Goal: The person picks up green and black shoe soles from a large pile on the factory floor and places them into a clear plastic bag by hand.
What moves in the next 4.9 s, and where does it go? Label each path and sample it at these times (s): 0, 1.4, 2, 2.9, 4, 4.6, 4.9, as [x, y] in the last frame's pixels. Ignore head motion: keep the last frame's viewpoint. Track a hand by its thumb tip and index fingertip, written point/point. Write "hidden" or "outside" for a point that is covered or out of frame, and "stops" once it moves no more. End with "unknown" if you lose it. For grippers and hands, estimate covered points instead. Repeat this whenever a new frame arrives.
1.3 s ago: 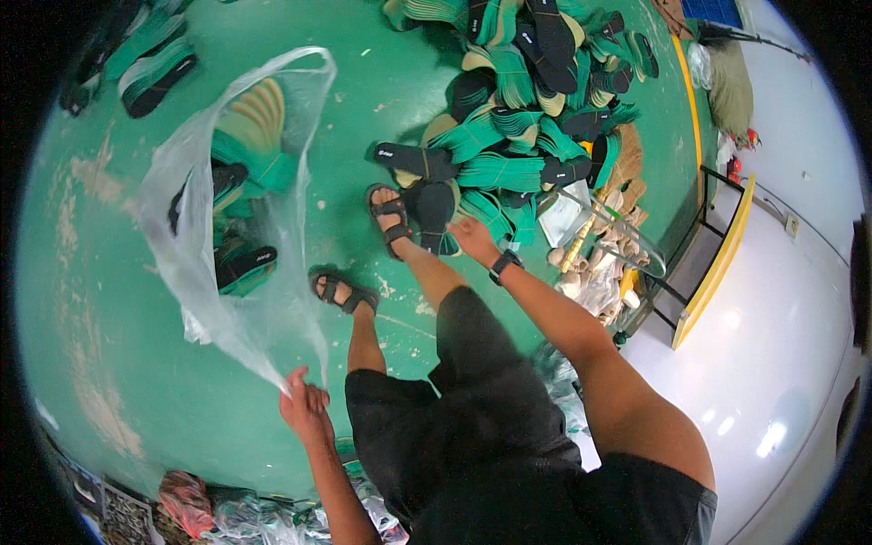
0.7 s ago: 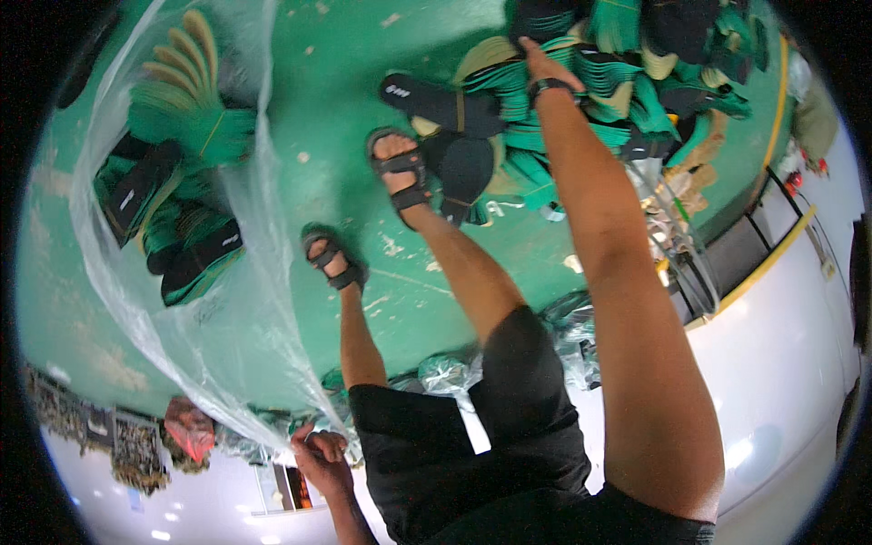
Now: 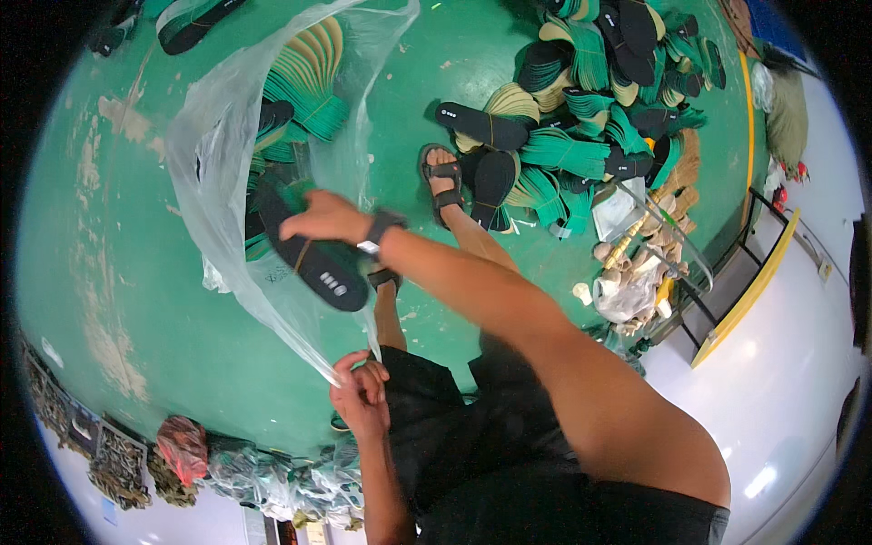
clear plastic bag: [272, 184] [297, 161] [294, 207] [286, 219] [271, 251] [272, 264] [282, 246]
green and black sole bundle: [565, 153] [438, 180] [300, 237] stops
green and black sole bundle: [493, 184] [493, 184] [493, 184] [478, 195] hidden hidden hidden
left hand: [337, 372]/[360, 352] [351, 351]/[384, 343] [310, 405]/[335, 406] [328, 384]/[352, 388] [339, 401]/[365, 394] [326, 405]/[349, 406] [339, 404]/[356, 400]
right hand: [287, 235]/[307, 215] [448, 191]/[453, 179] [383, 277]/[390, 262] [463, 220]/[503, 204] [211, 254]/[226, 219] [334, 109]/[340, 114] [399, 172]/[418, 118]

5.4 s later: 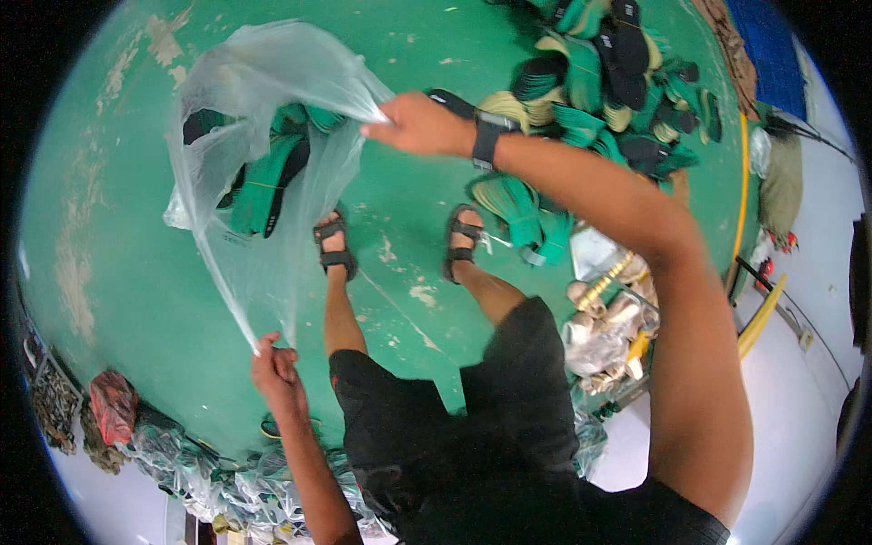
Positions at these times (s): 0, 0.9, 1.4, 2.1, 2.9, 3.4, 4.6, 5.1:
clear plastic bag: [266, 157] [368, 183] [343, 196] [317, 211] [336, 177] [343, 172] [328, 178] [333, 184]
green and black sole bundle: [511, 207] [511, 207] [504, 231] [364, 180] hidden hidden hidden hidden
green and black sole bundle: [484, 112] [484, 112] [484, 112] [474, 117] [462, 123] [478, 152] [364, 258] [300, 186]
left hand: [262, 344]/[276, 338] [358, 375]/[366, 386] [321, 385]/[343, 365] [334, 388]/[365, 392] [348, 392]/[362, 405] [356, 378]/[375, 390] [326, 380]/[335, 351] [313, 386]/[333, 356]
right hand: [364, 135]/[382, 133] [492, 221]/[530, 202] [499, 244]/[533, 217] [358, 184]/[348, 120] [477, 132]/[489, 110] [480, 161]/[487, 136] [358, 246]/[349, 247] [256, 213]/[282, 138]

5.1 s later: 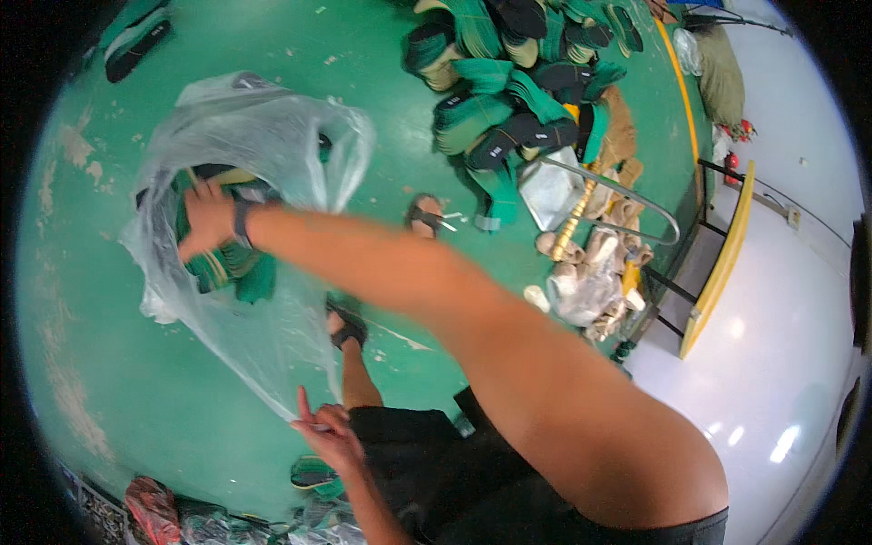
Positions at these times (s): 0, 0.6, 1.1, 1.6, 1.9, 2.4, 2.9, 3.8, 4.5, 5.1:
clear plastic bag: [245, 211] [275, 174] [264, 169] [254, 195] [279, 169] [274, 193] [272, 187] [253, 183] [427, 96] [362, 163]
green and black sole bundle: [507, 140] [507, 140] [493, 140] [470, 185] [326, 228] [326, 228] [326, 228] hidden hidden hidden
green and black sole bundle: [497, 191] [497, 191] [497, 191] [497, 191] [497, 191] [497, 191] [456, 225] [305, 235] [305, 235] hidden
left hand: [287, 423]/[302, 387] [318, 380]/[334, 365] [339, 378]/[353, 383] [316, 401]/[315, 378] [315, 392]/[318, 364] [340, 376]/[352, 371] [325, 370]/[349, 357] [315, 411]/[323, 409] [384, 343]/[395, 342] [459, 359]/[463, 356]
right hand: [183, 266]/[189, 185] [522, 158]/[520, 169] [509, 124]/[510, 134] [497, 181]/[487, 176] [288, 233]/[312, 212] [470, 209]/[508, 184] [461, 213]/[463, 190] [376, 187]/[374, 198] [520, 23]/[521, 44] [538, 119]/[559, 95]

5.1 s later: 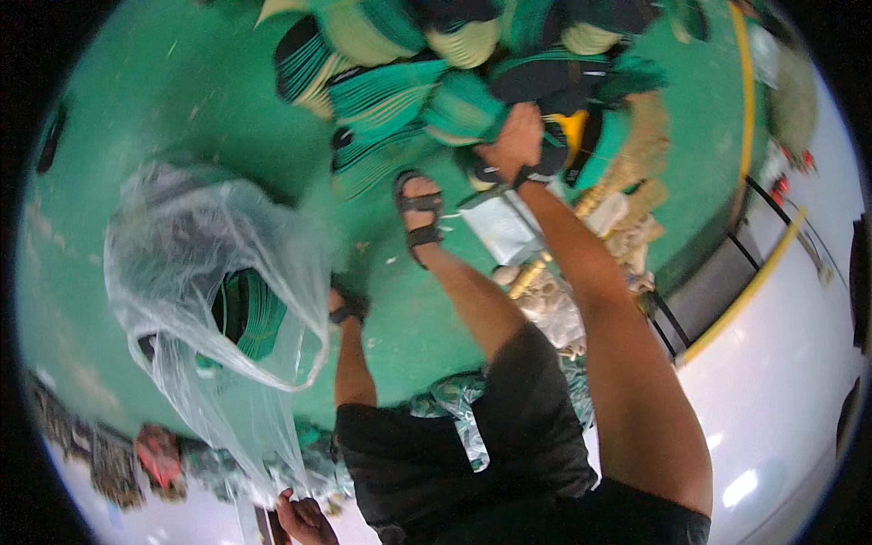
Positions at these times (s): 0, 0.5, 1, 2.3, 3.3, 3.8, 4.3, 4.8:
clear plastic bag: [218, 293] [223, 324] [192, 414] [208, 326] [218, 350] [228, 309] [203, 371] [200, 365]
green and black sole bundle: [470, 109] [484, 169] [275, 349] [249, 275] hidden hidden hidden hidden
green and black sole bundle: [388, 93] [388, 93] hidden [366, 79] [210, 381] hidden hidden hidden
green and black sole bundle: [377, 157] [377, 157] [377, 157] [377, 157] [377, 157] [372, 155] [226, 397] [189, 413]
left hand: [280, 500]/[288, 493] [297, 500]/[299, 478] [298, 494]/[292, 474] [314, 483]/[320, 469] [289, 490]/[286, 466] [305, 483]/[310, 468] [298, 484]/[294, 460] [285, 483]/[283, 461]
right hand: [480, 143]/[520, 103] [455, 250]/[458, 217] [284, 393]/[257, 367] [391, 98]/[372, 49] [302, 297]/[275, 276] [412, 167]/[387, 126] [249, 412]/[231, 369] [91, 338]/[83, 283]

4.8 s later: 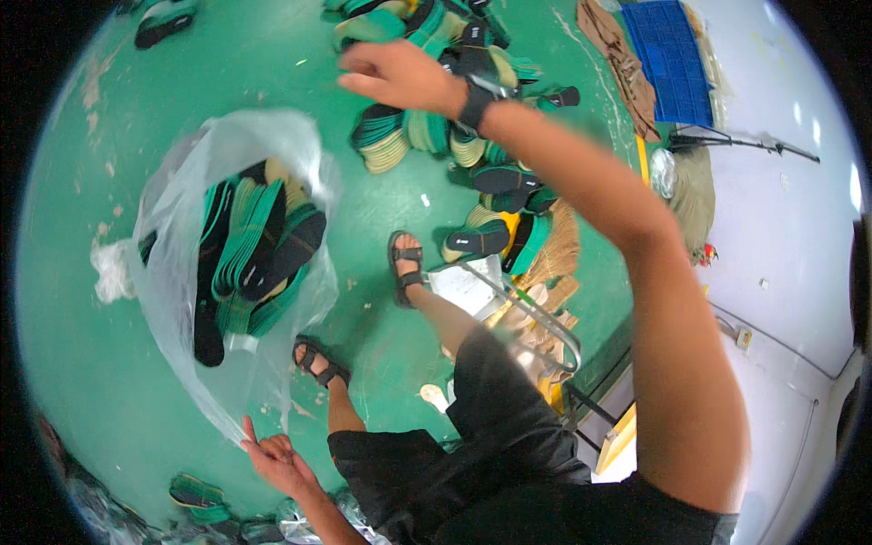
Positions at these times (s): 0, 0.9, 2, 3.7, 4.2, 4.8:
clear plastic bag: [234, 252] [255, 226] [200, 267] [273, 263] [274, 276] [260, 275]
green and black sole bundle: [426, 129] [438, 106] [234, 275] hidden hidden hidden
green and black sole bundle: [476, 238] [476, 238] [476, 238] [476, 238] [488, 233] [480, 202]
left hand: [242, 442]/[247, 418] [295, 423]/[299, 414] [247, 444]/[251, 418] [133, 427]/[138, 424] [240, 482]/[240, 494] [216, 493]/[215, 501]
right hand: [345, 84]/[350, 72] [431, 116]/[440, 100] [180, 216]/[184, 213] [473, 238]/[471, 243] [491, 230]/[483, 245] [492, 207]/[479, 208]

